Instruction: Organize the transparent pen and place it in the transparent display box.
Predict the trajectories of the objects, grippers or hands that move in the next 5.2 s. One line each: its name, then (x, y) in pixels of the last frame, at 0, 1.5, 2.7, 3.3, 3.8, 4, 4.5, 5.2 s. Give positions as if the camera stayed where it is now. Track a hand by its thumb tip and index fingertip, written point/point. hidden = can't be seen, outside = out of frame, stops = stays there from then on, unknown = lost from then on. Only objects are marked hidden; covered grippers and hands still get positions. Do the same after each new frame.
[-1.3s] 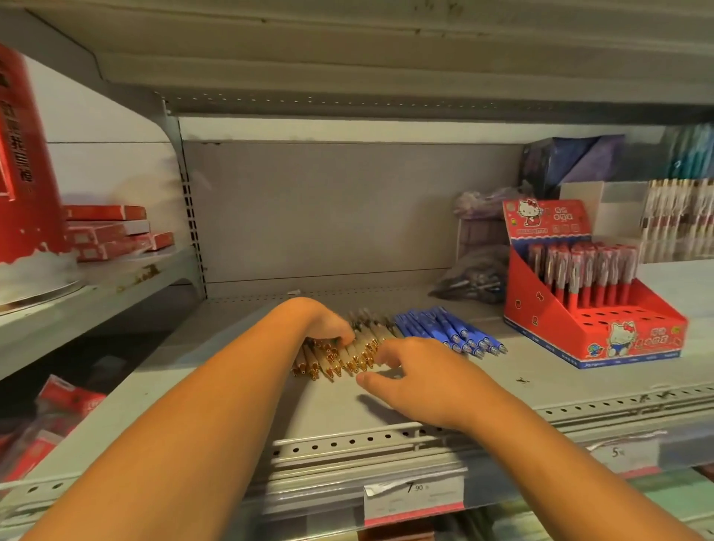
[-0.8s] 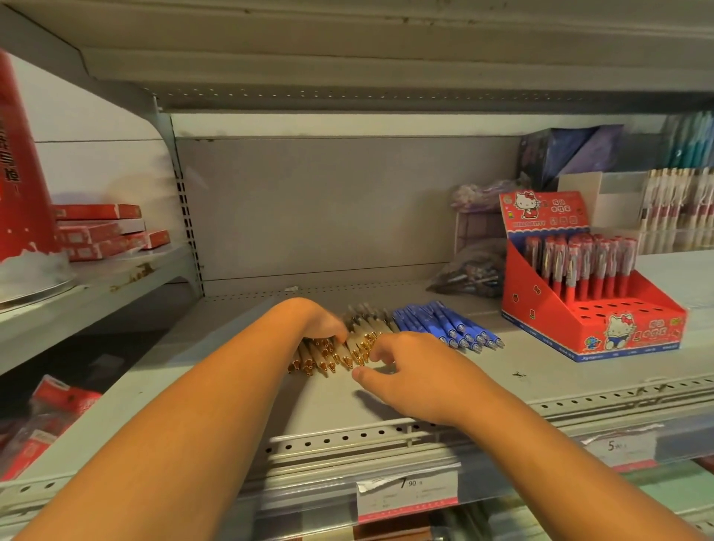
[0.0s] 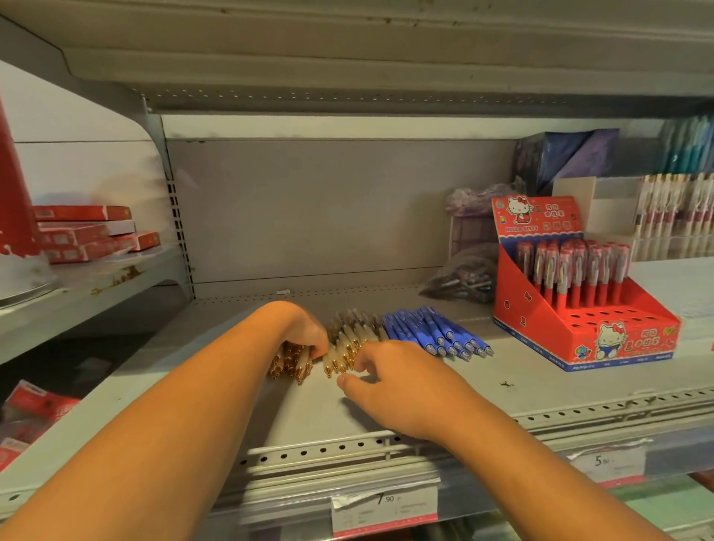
bunch of transparent gold-tipped pens: (293, 350) (280, 343) (244, 318) (299, 279) outside outside outside (709, 265)
transparent gold-tipped pen: hidden hidden (299, 362) (419, 273) outside outside outside (699, 239)
left hand: (304, 352)/(300, 361) (295, 348)/(285, 352) (267, 321)/(242, 306) (326, 280)/(310, 261) outside outside outside outside/(707, 234)
right hand: (334, 372)/(349, 360) (347, 354)/(346, 362) (316, 369)/(318, 375) (401, 332)/(398, 327) outside outside outside (687, 245)/outside

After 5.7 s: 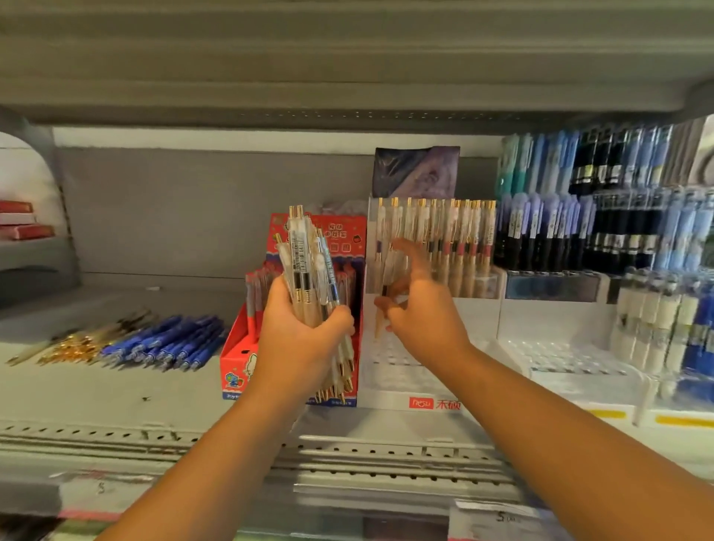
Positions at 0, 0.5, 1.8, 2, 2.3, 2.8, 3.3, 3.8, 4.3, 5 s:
bunch of transparent gold-tipped pens: (316, 303) (318, 307) (323, 308) (325, 310) (327, 310) (328, 313) stops
transparent gold-tipped pen: (385, 287) (380, 311) (368, 318) stops
transparent gold-tipped pen: hidden hidden (399, 280) (400, 278) (395, 294) (392, 315) (389, 316) (387, 318) stops
transparent gold-tipped pen: hidden hidden hidden hidden hidden hidden (358, 325) (378, 299) (416, 277) (406, 315)
left hand: (345, 306)/(323, 269) (349, 309)/(328, 274) (355, 310)/(335, 273) (361, 317)/(340, 279) (361, 317)/(343, 275) (364, 320)/(347, 283) (371, 322)/(352, 278) (376, 317)/(353, 279) (374, 318)/(349, 280) (377, 322)/(344, 287)
right hand: (376, 298)/(394, 239) (371, 319)/(378, 314) (397, 263)/(415, 229) (396, 267)/(414, 229) (389, 283)/(402, 251) (396, 303)/(394, 276) (371, 291)/(364, 277) (378, 298)/(377, 279) (408, 276)/(428, 230) (410, 314)/(411, 270)

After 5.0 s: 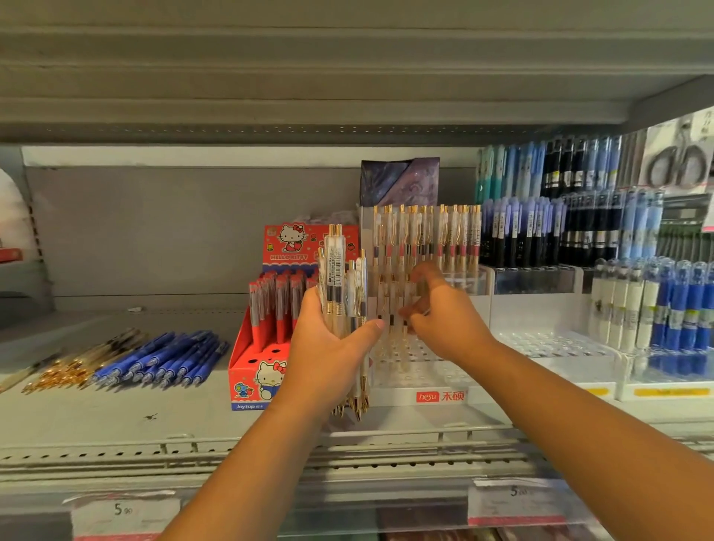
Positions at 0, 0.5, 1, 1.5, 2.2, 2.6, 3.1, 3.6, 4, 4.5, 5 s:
transparent gold-tipped pen: hidden (368, 316) (400, 313) (432, 281) (418, 316) stops
transparent gold-tipped pen: hidden hidden hidden hidden hidden hidden (374, 347) (429, 291) (438, 287) (430, 316) hidden
left hand: (386, 320)/(355, 288) (388, 321)/(361, 279) (383, 311)/(372, 289) (378, 315)/(368, 295) (382, 315)/(372, 293) (382, 314)/(370, 290) (390, 314)/(375, 290) (365, 309)/(354, 289) (371, 307)/(359, 285) (369, 310)/(359, 284) (377, 312)/(366, 284)
right hand: (409, 314)/(407, 273) (371, 283)/(372, 265) (394, 282)/(409, 259) (420, 258)/(449, 230) (417, 296)/(416, 289) (400, 274)/(393, 271) (372, 307)/(375, 293) (446, 264)/(446, 245) (447, 260)/(441, 241) (446, 302)/(430, 281) (369, 295)/(366, 283)

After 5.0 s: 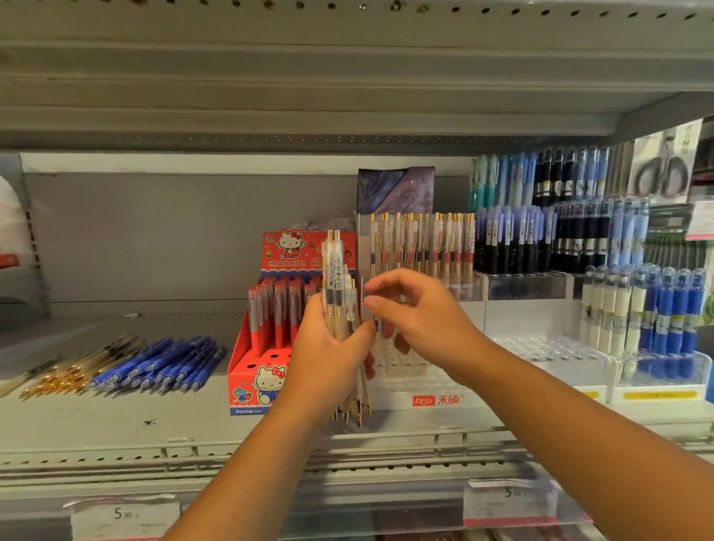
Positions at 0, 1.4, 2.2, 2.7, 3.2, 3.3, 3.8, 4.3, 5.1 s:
transparent gold-tipped pen: hidden (446, 284) (437, 319) stops
transparent gold-tipped pen: hidden hidden hidden hidden (369, 351) (373, 343) (440, 289) (462, 297) (451, 324)
right hand: (366, 301)/(364, 289) (467, 265)/(459, 243) (436, 295)/(437, 281) (439, 285)/(443, 263) (371, 306)/(369, 297) (381, 304)/(375, 297) (465, 263)/(460, 244) (477, 266)/(474, 253) (458, 281)/(454, 268)

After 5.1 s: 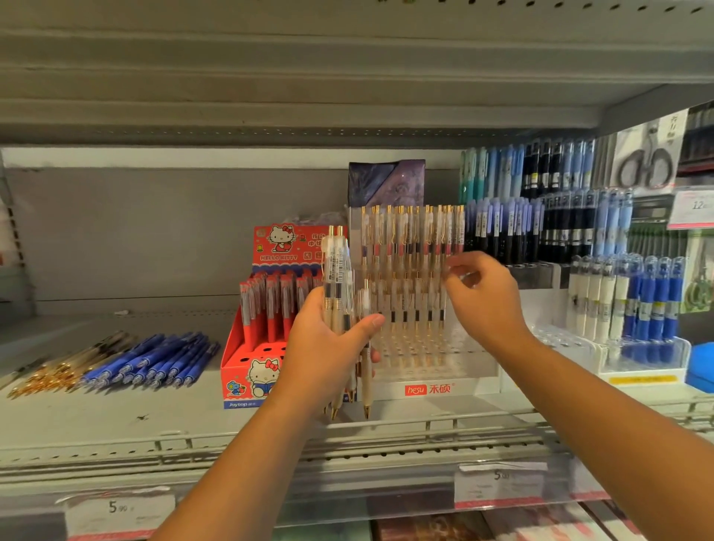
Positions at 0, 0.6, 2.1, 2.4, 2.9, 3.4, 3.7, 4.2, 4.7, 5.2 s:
bunch of transparent gold-tipped pens: (340, 315) (346, 316) (342, 315) (344, 316) (339, 313) (337, 314) (337, 314) (332, 310) (327, 308) (333, 311)
transparent gold-tipped pen: (366, 351) (366, 350) (453, 312) (453, 314) (453, 314) (453, 314) (453, 314) (453, 314) (453, 314) hidden
transparent gold-tipped pen: hidden hidden hidden hidden (362, 343) (389, 324) (465, 276) (472, 297) (468, 310) (468, 310)
left hand: (379, 310)/(357, 284) (383, 312)/(366, 291) (365, 310)/(361, 295) (375, 312)/(366, 295) (372, 310)/(366, 295) (363, 312)/(363, 311) (364, 314)/(363, 302) (358, 308)/(359, 303) (356, 305)/(355, 297) (365, 307)/(366, 298)
right hand: (448, 271)/(444, 259) (366, 303)/(367, 295) (450, 285)/(452, 277) (453, 280)/(451, 275) (368, 313)/(357, 300) (403, 294)/(394, 292) (468, 248)/(472, 238) (475, 263)/(477, 257) (466, 277)/(471, 268) (367, 285)/(377, 276)

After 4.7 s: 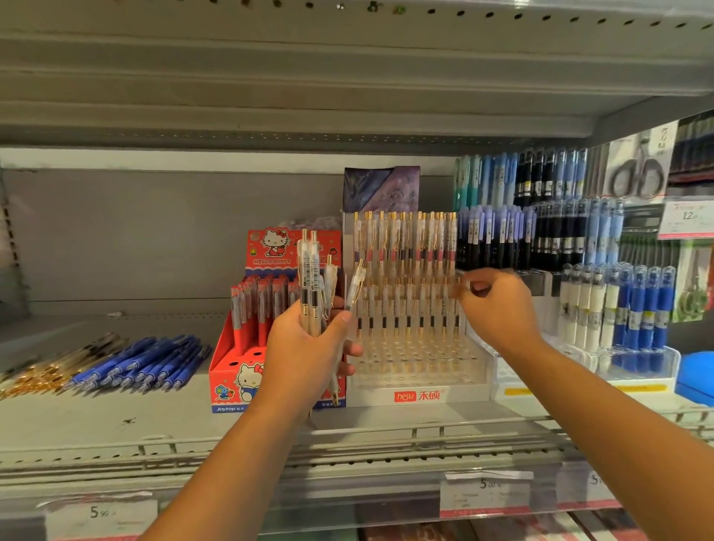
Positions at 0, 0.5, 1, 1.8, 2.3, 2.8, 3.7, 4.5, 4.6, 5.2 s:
bunch of transparent gold-tipped pens: (317, 313) (322, 316) (306, 312) (303, 312) (310, 313) (321, 318) (309, 313) (312, 314) (315, 315) (324, 315)
transparent gold-tipped pen: (347, 312) (354, 313) (369, 302) (359, 320) (357, 327) (357, 327) (357, 327) (357, 327) (357, 327) hidden
transparent gold-tipped pen: hidden hidden hidden hidden (335, 329) (349, 341) (382, 298) (373, 326) (371, 328) hidden
transparent gold-tipped pen: hidden hidden hidden hidden hidden hidden hidden (340, 307) (339, 308) (364, 325)
left hand: (345, 310)/(345, 303) (354, 313)/(355, 304) (329, 297)/(336, 307) (328, 300)/(328, 296) (340, 307)/(342, 301) (356, 313)/(358, 306) (332, 305)/(333, 304) (340, 298)/(332, 321) (344, 298)/(342, 317) (357, 308)/(357, 321)
right hand: (458, 283)/(463, 275) (356, 290)/(367, 281) (381, 272)/(390, 249) (364, 295)/(363, 280) (369, 306)/(356, 285) (358, 301)/(357, 293) (393, 268)/(395, 246) (380, 308)/(374, 286) (379, 305)/(376, 281) (368, 292)/(369, 285)

